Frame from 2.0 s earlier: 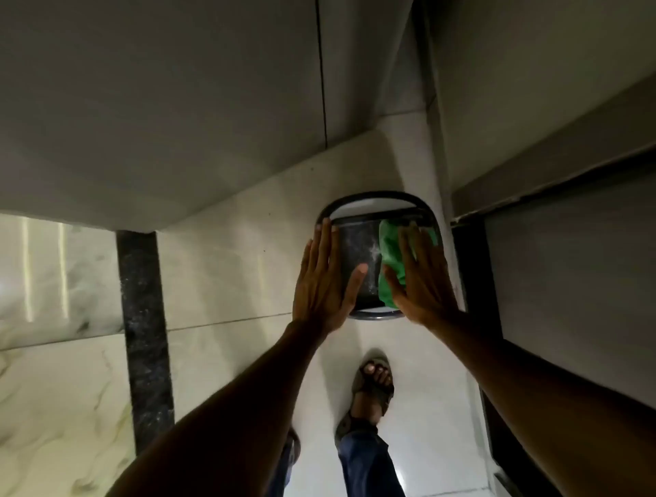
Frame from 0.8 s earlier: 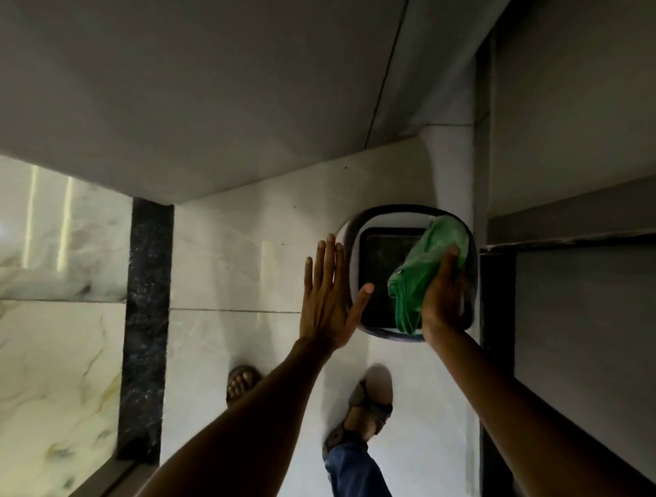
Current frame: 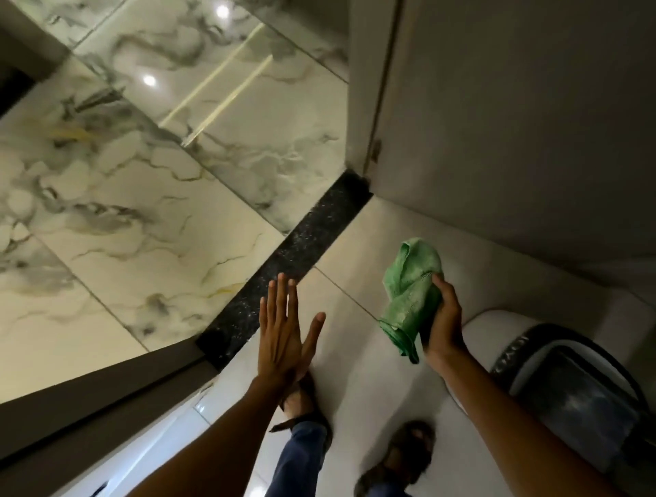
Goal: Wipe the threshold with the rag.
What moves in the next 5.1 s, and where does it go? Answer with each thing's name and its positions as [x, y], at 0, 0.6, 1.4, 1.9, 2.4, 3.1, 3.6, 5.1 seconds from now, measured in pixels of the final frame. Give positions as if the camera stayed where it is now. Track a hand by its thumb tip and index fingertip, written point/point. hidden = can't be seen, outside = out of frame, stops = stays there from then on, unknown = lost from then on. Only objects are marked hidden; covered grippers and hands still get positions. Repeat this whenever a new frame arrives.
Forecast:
green rag: [410, 295] [319, 286] [256, 311] [248, 318] [261, 319] [339, 221] [347, 204] [267, 300]
left hand: [320, 315]/[289, 280] [250, 339]/[217, 329] [253, 353]/[223, 349] [255, 351]/[221, 350] [257, 352]/[222, 349] [259, 352]/[227, 344] stops
right hand: [434, 275]/[414, 270] [319, 271]/[319, 268] [235, 324]/[234, 301] [233, 334]/[222, 321] [256, 339]/[242, 335] [323, 224]/[324, 205] [331, 202]/[338, 188] [253, 318]/[242, 301]

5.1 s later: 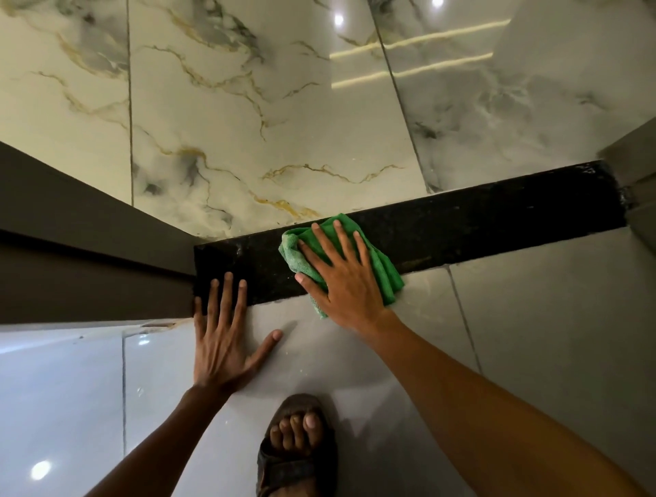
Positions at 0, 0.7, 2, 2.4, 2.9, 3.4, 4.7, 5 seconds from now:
green rag: [340, 262] [511, 220] [490, 200] [392, 226] [312, 260] [326, 286] [589, 201] [589, 202]
left hand: [275, 329]/[239, 280] [281, 321]/[248, 273] [287, 318]/[249, 272] [281, 318]/[246, 272] [279, 316]/[235, 273] [278, 318]/[237, 273] [279, 312]/[240, 265] [281, 313]/[240, 272]
right hand: [301, 273]/[303, 236] [473, 208]/[487, 182] [457, 190]/[462, 167] [353, 231]/[355, 198] [278, 283]/[265, 252] [295, 316]/[280, 284] [571, 179]/[597, 175] [567, 180]/[594, 172]

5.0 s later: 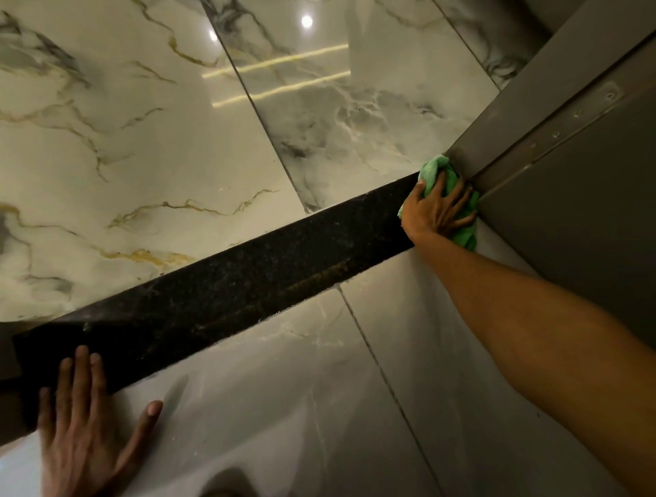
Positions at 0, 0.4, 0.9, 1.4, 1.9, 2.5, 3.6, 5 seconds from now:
green rag: [444, 199] [437, 210] [443, 199] [408, 211] [248, 259] [158, 295] [213, 316] [442, 191]
left hand: [157, 390]/[95, 351] [154, 391]/[87, 346] [154, 394]/[91, 352] [154, 398]/[90, 354] [154, 399]/[90, 354] [158, 397]/[89, 355] [153, 396]/[82, 358] [153, 393]/[87, 353]
right hand: [423, 183]/[443, 172] [416, 193]/[444, 180] [422, 186]/[455, 177] [379, 208]/[396, 179] [210, 279]/[215, 235] [121, 334]/[98, 299] [187, 355]/[158, 333] [422, 185]/[449, 173]

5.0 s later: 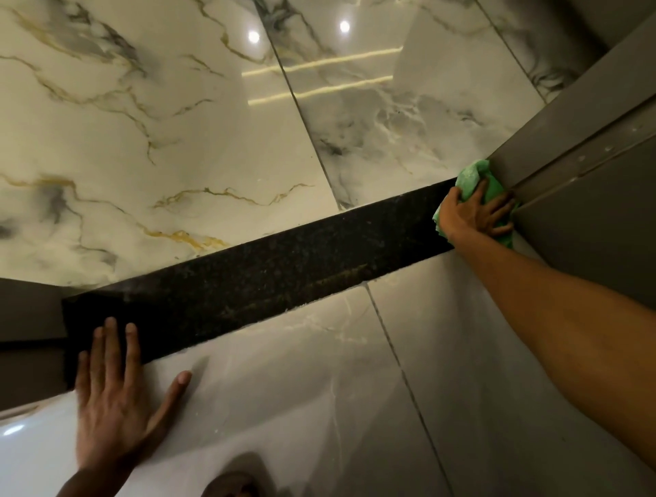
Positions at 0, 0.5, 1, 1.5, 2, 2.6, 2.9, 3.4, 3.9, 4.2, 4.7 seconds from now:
green rag: [478, 199] [477, 203] [439, 213] [285, 263] [216, 284] [356, 240] [448, 218] [466, 212] [381, 237] [302, 266] [248, 279]
right hand: [458, 191]/[487, 181] [458, 195]/[485, 185] [414, 203]/[435, 181] [247, 267]/[258, 225] [188, 319]/[165, 279] [323, 247]/[325, 210] [420, 210]/[434, 183] [441, 202]/[462, 183] [348, 235]/[360, 203] [262, 278]/[268, 236] [211, 303]/[205, 259]

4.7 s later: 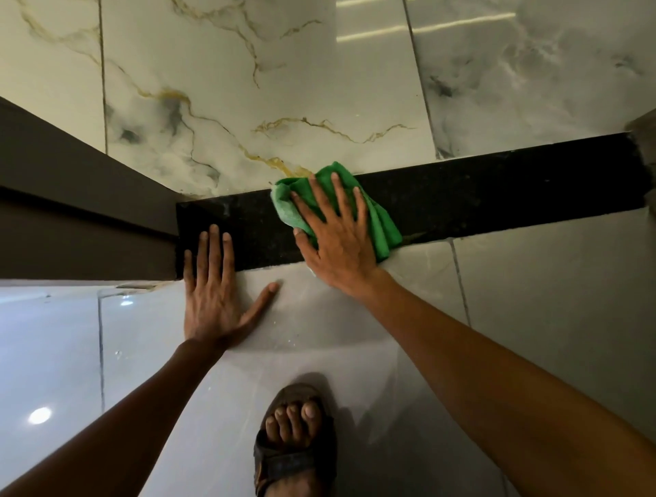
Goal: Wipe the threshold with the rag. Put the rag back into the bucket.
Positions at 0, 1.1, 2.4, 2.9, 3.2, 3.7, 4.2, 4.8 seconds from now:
green rag: [335, 213] [509, 179] [501, 242] outside hidden hidden hidden outside
left hand: [270, 282]/[221, 232] [266, 284]/[219, 232] [321, 272]/[276, 196] unknown
right hand: [299, 229]/[299, 187] [474, 182]/[479, 145] [526, 212]/[494, 220] outside unknown

